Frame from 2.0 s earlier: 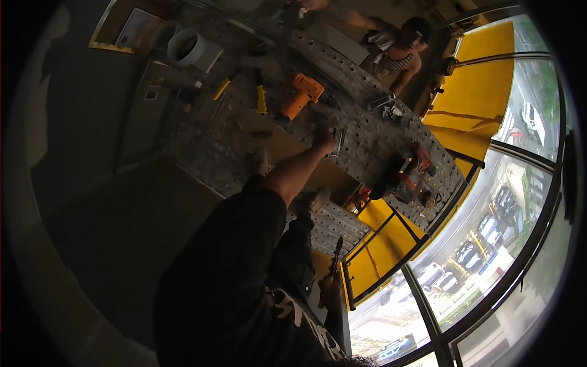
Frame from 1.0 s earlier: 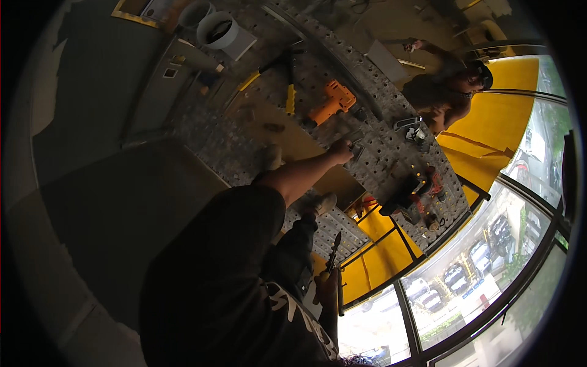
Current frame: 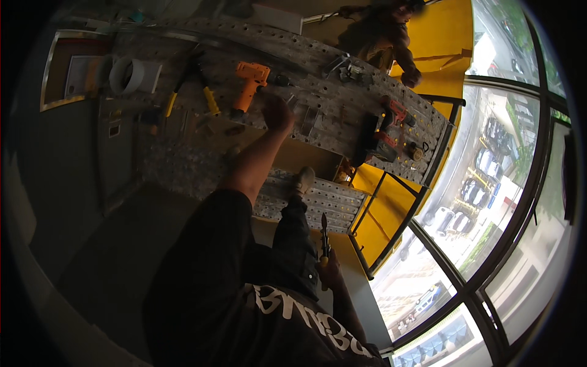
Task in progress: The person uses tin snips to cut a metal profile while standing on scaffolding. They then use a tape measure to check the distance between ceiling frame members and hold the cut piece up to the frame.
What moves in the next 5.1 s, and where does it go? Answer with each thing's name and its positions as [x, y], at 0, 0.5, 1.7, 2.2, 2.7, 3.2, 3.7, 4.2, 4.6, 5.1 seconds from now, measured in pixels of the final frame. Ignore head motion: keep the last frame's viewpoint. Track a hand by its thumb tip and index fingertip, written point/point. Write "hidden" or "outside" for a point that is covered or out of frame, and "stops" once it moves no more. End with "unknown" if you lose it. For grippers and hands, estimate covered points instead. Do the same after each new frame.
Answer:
yellow-handled tin snips: [325, 243] [335, 227] [318, 286] [309, 280] [308, 268] [299, 266] [298, 257] [331, 276] [344, 290] [353, 317]
short silver metal profile piece: [285, 107] [297, 170] [272, 306] [270, 291] [253, 227] [257, 248] [249, 256] [252, 325] outside outside
left hand: [291, 108]/[276, 99] [293, 158]/[304, 164] [274, 301]/[267, 264] [273, 288]/[264, 250] [256, 228]/[245, 220] [257, 245]/[244, 237] [255, 249]/[232, 234] [216, 309]/[249, 302] [243, 366]/[252, 343] outside
right hand: [318, 263]/[326, 252] [332, 256]/[343, 231] [321, 307]/[327, 281] [316, 299]/[321, 281] [313, 292]/[319, 269] [306, 293]/[312, 267] [310, 283]/[314, 262] [346, 281]/[359, 277] [352, 301]/[370, 287] [348, 330]/[367, 312]

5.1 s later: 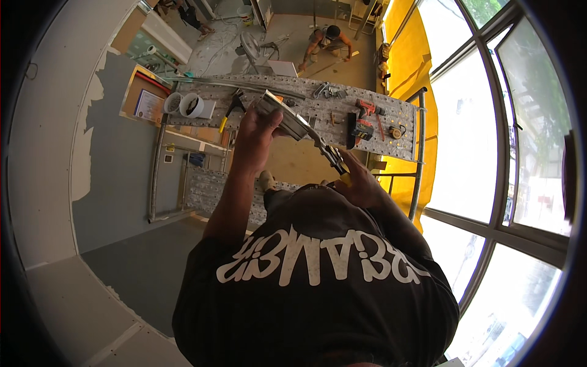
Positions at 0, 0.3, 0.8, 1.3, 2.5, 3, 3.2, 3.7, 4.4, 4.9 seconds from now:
yellow-handled tin snips: [330, 155] [329, 155] [326, 155] [326, 158] [322, 147] [321, 152] [319, 154] [320, 158] [311, 161] [304, 161]
short silver metal profile piece: [285, 116] [285, 115] [282, 115] [284, 115] [271, 106] [283, 109] [283, 111] [281, 109] [271, 114] [266, 117]
left hand: [279, 112]/[279, 103] [277, 111]/[277, 103] [274, 112]/[275, 101] [279, 113]/[280, 102] [255, 94]/[262, 95] [270, 96]/[275, 101] [272, 96]/[276, 102] [269, 109]/[276, 86] [261, 118]/[267, 100] [254, 115]/[259, 99]
right hand: [338, 184]/[338, 150] [338, 188]/[336, 153] [335, 186]/[335, 157] [333, 185]/[331, 157] [338, 176]/[340, 141] [334, 180]/[337, 144] [333, 182]/[335, 148] [331, 188]/[331, 153] [324, 189]/[321, 155] [317, 191]/[312, 158]

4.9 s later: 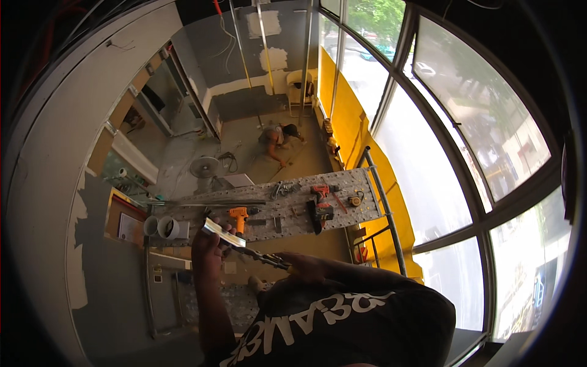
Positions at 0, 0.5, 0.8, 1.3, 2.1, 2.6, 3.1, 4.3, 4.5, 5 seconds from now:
yellow-handled tin snips: [270, 260] [279, 254] [278, 253] [279, 252] [279, 251] [270, 268] [269, 263] [270, 260] [271, 259] [275, 260]
short silver metal profile piece: [225, 234] [233, 224] [232, 224] [229, 221] [228, 219] [223, 239] [224, 233] [223, 234] [225, 234] [228, 232]
left hand: [215, 235]/[216, 221] [224, 228]/[225, 207] [225, 229]/[228, 210] [220, 226]/[223, 209] [220, 223]/[224, 205] [216, 246]/[215, 223] [218, 242]/[216, 219] [216, 246]/[214, 219] [218, 246]/[214, 219] [222, 241]/[221, 219]

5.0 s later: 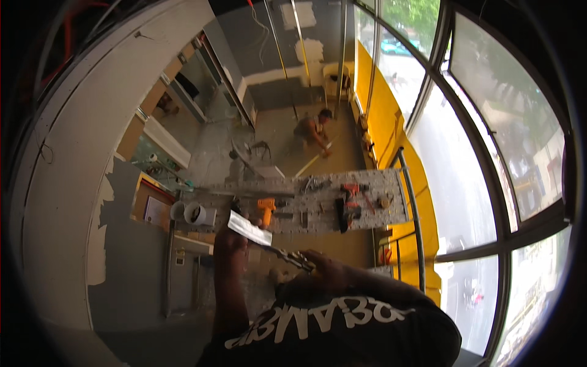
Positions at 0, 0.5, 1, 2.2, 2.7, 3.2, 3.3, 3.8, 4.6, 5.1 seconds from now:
yellow-handled tin snips: [294, 260] [290, 260] [299, 258] [301, 252] [301, 248] [297, 245] [297, 246] [299, 246] [321, 244] [310, 236]
short silver metal profile piece: [249, 229] [246, 233] [252, 225] [258, 218] [258, 213] [258, 212] [257, 213] [259, 213] [243, 219] [259, 216]
left hand: [242, 238]/[244, 216] [238, 245]/[239, 218] [245, 235]/[249, 213] [253, 224]/[255, 208] [255, 219]/[258, 204] [254, 216]/[257, 202] [253, 215]/[256, 202] [257, 219]/[258, 201] [232, 223]/[240, 207] [251, 216]/[252, 200]
right hand: [308, 283]/[299, 252] [307, 284]/[299, 253] [312, 284]/[304, 253] [312, 272]/[308, 257] [312, 269]/[308, 253] [310, 265]/[308, 253] [309, 266]/[308, 256] [310, 264]/[309, 254] [330, 266]/[328, 252] [316, 261]/[314, 242]

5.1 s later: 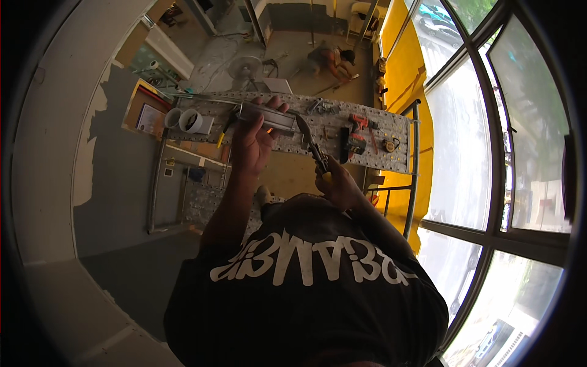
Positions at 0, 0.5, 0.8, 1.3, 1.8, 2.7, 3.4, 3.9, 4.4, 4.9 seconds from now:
yellow-handled tin snips: [317, 154] [311, 160] [317, 159] [324, 156] [312, 145] [310, 140] [343, 135] [360, 167] [332, 153] [316, 125]
short silver metal profile piece: [269, 118] [266, 123] [266, 123] [263, 113] [271, 104] [275, 105] [268, 111] [242, 207] [238, 264] [250, 264]
left hand: [260, 116]/[264, 99] [259, 121]/[261, 105] [257, 122]/[260, 106] [258, 119]/[258, 101] [269, 113]/[275, 107] [271, 115]/[276, 106] [267, 118]/[275, 112] [245, 206]/[239, 206] [242, 262]/[238, 266] [257, 263]/[252, 269]
right hand: [319, 183]/[320, 162] [316, 186]/[318, 163] [317, 184]/[319, 166] [320, 179]/[324, 168] [305, 167]/[309, 155] [301, 166]/[306, 153] [306, 166]/[315, 150] [350, 202]/[356, 186] [320, 168]/[321, 170] [314, 136]/[333, 141]

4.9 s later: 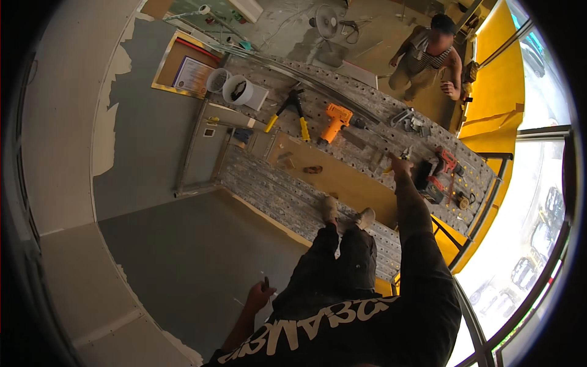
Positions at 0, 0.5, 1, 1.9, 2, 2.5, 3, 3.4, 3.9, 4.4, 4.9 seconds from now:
short silver metal profile piece: [266, 284] [261, 279] [266, 246] [278, 289] [282, 292] [300, 294] [293, 290] [219, 302] [223, 302] [289, 277] [371, 171]
left hand: [273, 288]/[267, 289] [269, 283]/[260, 285] [273, 242]/[269, 246] [284, 283]/[280, 286] [289, 288]/[286, 291] [309, 290]/[308, 298] [292, 285]/[294, 286] [212, 309]/[209, 296] [227, 303]/[218, 289] [300, 277]/[296, 271] [377, 179]/[369, 168]
right hand: [390, 153]/[408, 166] [370, 193]/[396, 185] [392, 217]/[400, 213] [416, 228]/[415, 224] [416, 222]/[415, 221] [413, 214]/[414, 217] [412, 215]/[413, 218] [417, 222]/[418, 225] [414, 221]/[416, 219] [408, 245]/[411, 243] [387, 256]/[389, 253]

